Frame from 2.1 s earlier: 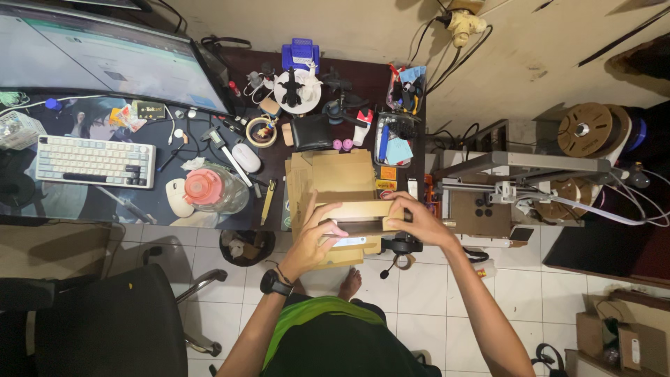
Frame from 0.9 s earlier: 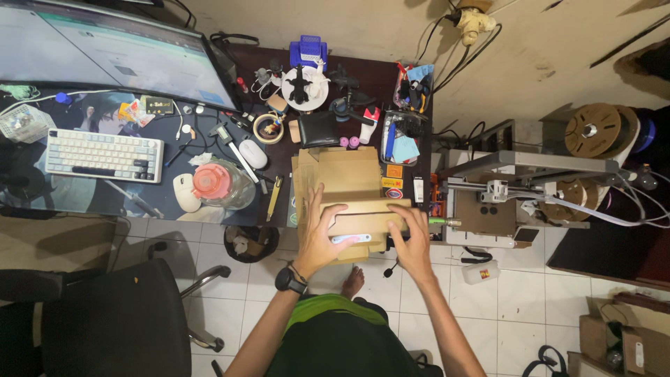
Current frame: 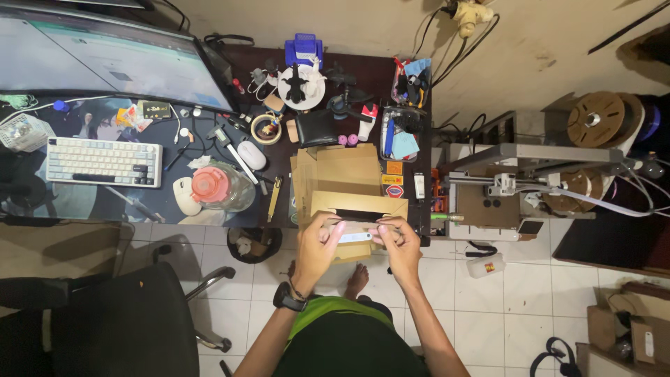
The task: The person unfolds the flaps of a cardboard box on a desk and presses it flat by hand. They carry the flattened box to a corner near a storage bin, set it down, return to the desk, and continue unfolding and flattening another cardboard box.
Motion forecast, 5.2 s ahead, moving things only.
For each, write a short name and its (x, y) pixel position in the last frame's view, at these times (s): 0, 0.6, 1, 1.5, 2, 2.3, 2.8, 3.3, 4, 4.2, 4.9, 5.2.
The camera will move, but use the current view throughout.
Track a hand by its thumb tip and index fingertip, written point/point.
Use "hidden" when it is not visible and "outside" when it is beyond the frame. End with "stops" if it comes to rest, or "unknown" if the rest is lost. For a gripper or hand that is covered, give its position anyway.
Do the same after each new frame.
brown cardboard 3D printer filament box: (359, 215) (359, 211) (360, 210) (365, 204) (371, 185) (370, 185) (367, 185) (368, 185) (369, 187) (369, 187) (367, 188) (362, 190)
left hand: (342, 226)/(338, 221) (344, 223)/(346, 219) (345, 224)/(349, 220) (336, 200)/(336, 195) (359, 176)/(373, 162) (359, 177)/(373, 165) (360, 176)/(369, 171) (360, 176)/(370, 166) (360, 174)/(362, 169) stops
right hand: (384, 226)/(379, 223) (375, 226)/(376, 222) (378, 222)/(374, 221) (384, 209)/(390, 203) (367, 201)/(384, 175) (369, 200)/(381, 173) (371, 200)/(381, 177) (372, 201)/(393, 175) (374, 205)/(386, 179) (375, 204)/(386, 180) (355, 213)/(360, 188) (355, 209)/(356, 192)

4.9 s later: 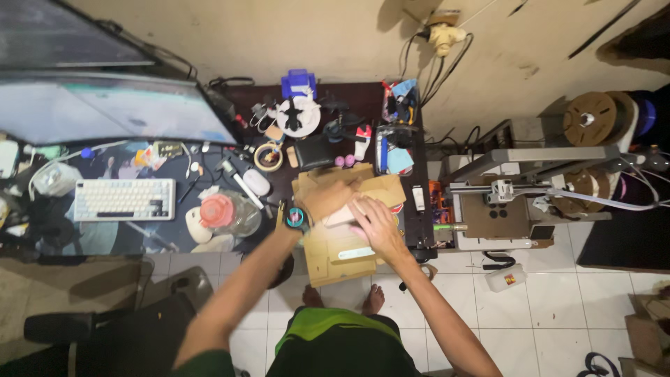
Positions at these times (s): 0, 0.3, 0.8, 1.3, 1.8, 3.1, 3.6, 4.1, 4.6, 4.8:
brown cardboard 3D printer filament box: (361, 203) (356, 206) (359, 210) (357, 209) (356, 210) (356, 220) stops
left hand: (354, 197)/(356, 184) (352, 195)/(357, 184) (348, 201)/(353, 191) (349, 198)/(354, 189) (346, 201)/(355, 191) (334, 219)/(339, 228) (338, 225)/(338, 234) (337, 229)/(342, 228) (336, 230)/(335, 228) (336, 229)/(333, 225)
right hand: (351, 228)/(352, 203) (350, 224)/(349, 207) (347, 227)/(350, 209) (344, 228)/(342, 210) (338, 231)/(337, 209) (339, 238)/(345, 218) (339, 241)/(344, 218) (339, 248)/(338, 225) stops

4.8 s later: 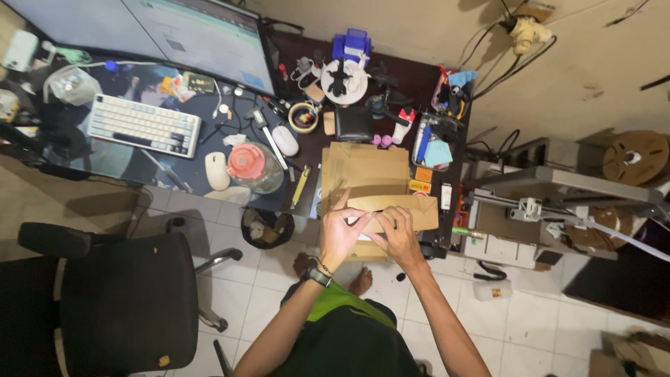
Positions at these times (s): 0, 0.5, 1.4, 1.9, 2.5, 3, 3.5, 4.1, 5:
brown cardboard 3D printer filament box: (387, 212) (388, 211) (418, 210) (447, 220) (437, 206) (478, 233) (529, 264) (624, 376) outside
left hand: (370, 217)/(366, 212) (365, 219)/(365, 196) (392, 233)/(402, 192) (415, 236)/(430, 194) (355, 186)/(358, 174) (407, 217)/(396, 188) (437, 269)/(430, 235) (503, 306)/(502, 277) outside/(655, 374)
right hand: (369, 235)/(376, 213) (368, 238)/(376, 216) (414, 227)/(450, 193) (425, 231)/(443, 193) (470, 225)/(486, 190) (518, 250)/(525, 218) (452, 326)/(464, 313) outside outside

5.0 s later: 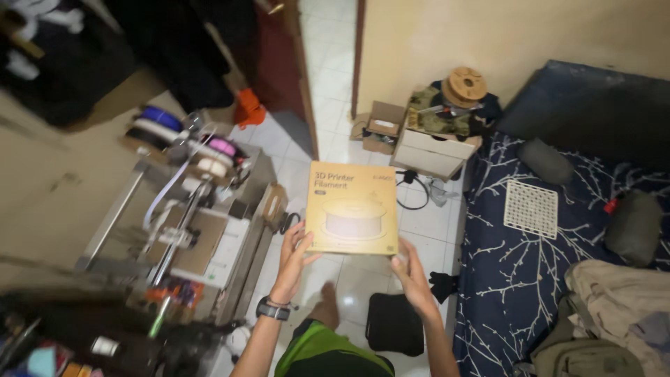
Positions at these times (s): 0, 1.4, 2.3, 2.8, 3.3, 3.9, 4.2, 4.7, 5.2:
brown cardboard 3D printer filament box: (353, 207) (359, 141) (364, 157) (368, 146) (385, 129) (385, 129) hidden hidden hidden
left hand: (309, 236)/(305, 223) (338, 159)/(346, 165) (351, 182)/(349, 186) (362, 170)/(351, 170) (358, 183)/(359, 180) (343, 203)/(342, 195) (365, 371)/(359, 355) outside outside
right hand: (391, 257)/(397, 236) (386, 187)/(391, 167) (378, 184)/(387, 176) (377, 179)/(385, 170) (371, 179)/(368, 177) (347, 194)/(342, 195) (278, 260)/(274, 264) outside outside

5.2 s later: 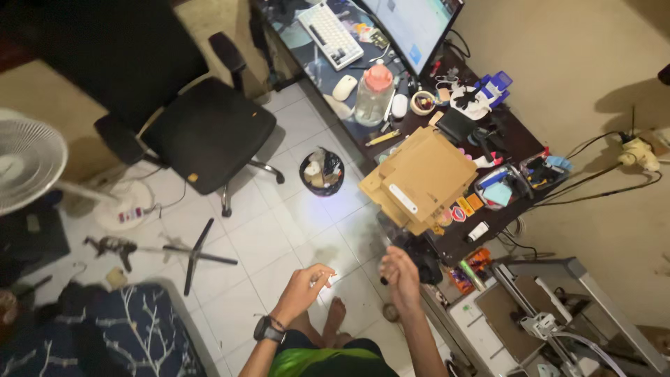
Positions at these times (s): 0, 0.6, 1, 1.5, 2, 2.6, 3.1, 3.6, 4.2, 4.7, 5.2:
brown cardboard filament box with white label: (424, 178) (424, 178) (430, 177) (417, 187) (416, 189) (448, 176) (444, 163) (446, 141) (460, 145) (460, 159) (480, 163)
left hand: (327, 275)/(332, 275) (347, 170)/(352, 171) (394, 147)/(398, 144) (416, 148)/(413, 131) (418, 150)/(414, 132) (460, 115)/(464, 94) (457, 102)/(468, 69) (452, 104)/(447, 86) (451, 106)/(438, 89) (472, 87)/(511, 47) (468, 102)/(482, 65)
right hand: (396, 257)/(391, 251) (390, 201)/(386, 198) (412, 199)/(412, 196) (443, 188)/(453, 188) (443, 200)/(453, 201) (500, 169)/(507, 163) (483, 157)/(521, 146) (518, 154)/(533, 148) (489, 155)/(502, 150) (516, 148)/(532, 125) (526, 122)/(577, 117)

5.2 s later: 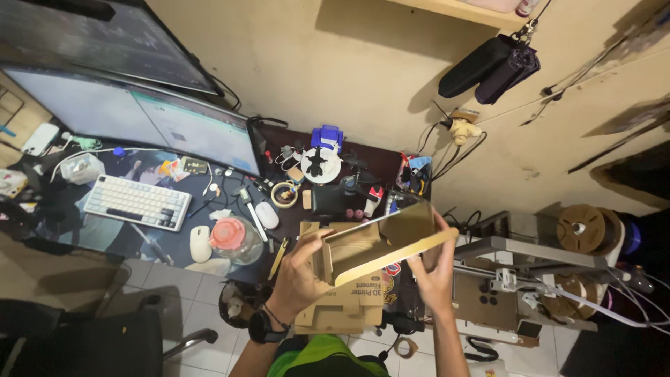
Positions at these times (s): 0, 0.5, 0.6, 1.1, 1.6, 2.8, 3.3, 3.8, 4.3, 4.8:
brown cardboard filament box with white label: (381, 244) (343, 202) (357, 206) (338, 284) (349, 283) (347, 270) (353, 266) (348, 267) (343, 267) (337, 268)
left hand: (350, 277)/(329, 235) (350, 253)/(330, 212) (352, 279)/(348, 231) (343, 246)/(333, 219) (331, 277)/(325, 260) (295, 274)/(304, 235) (306, 262)/(310, 228) (307, 240)/(306, 214) (304, 235)/(310, 217) (302, 230)/(299, 212)
right hand: (407, 249)/(435, 214) (340, 266)/(365, 236) (353, 252)/(383, 230) (356, 260)/(378, 243) (366, 283)/(384, 281) (383, 297)/(401, 263) (399, 274)/(410, 252) (404, 266)/(426, 237) (406, 258)/(402, 242) (394, 255)/(391, 241)

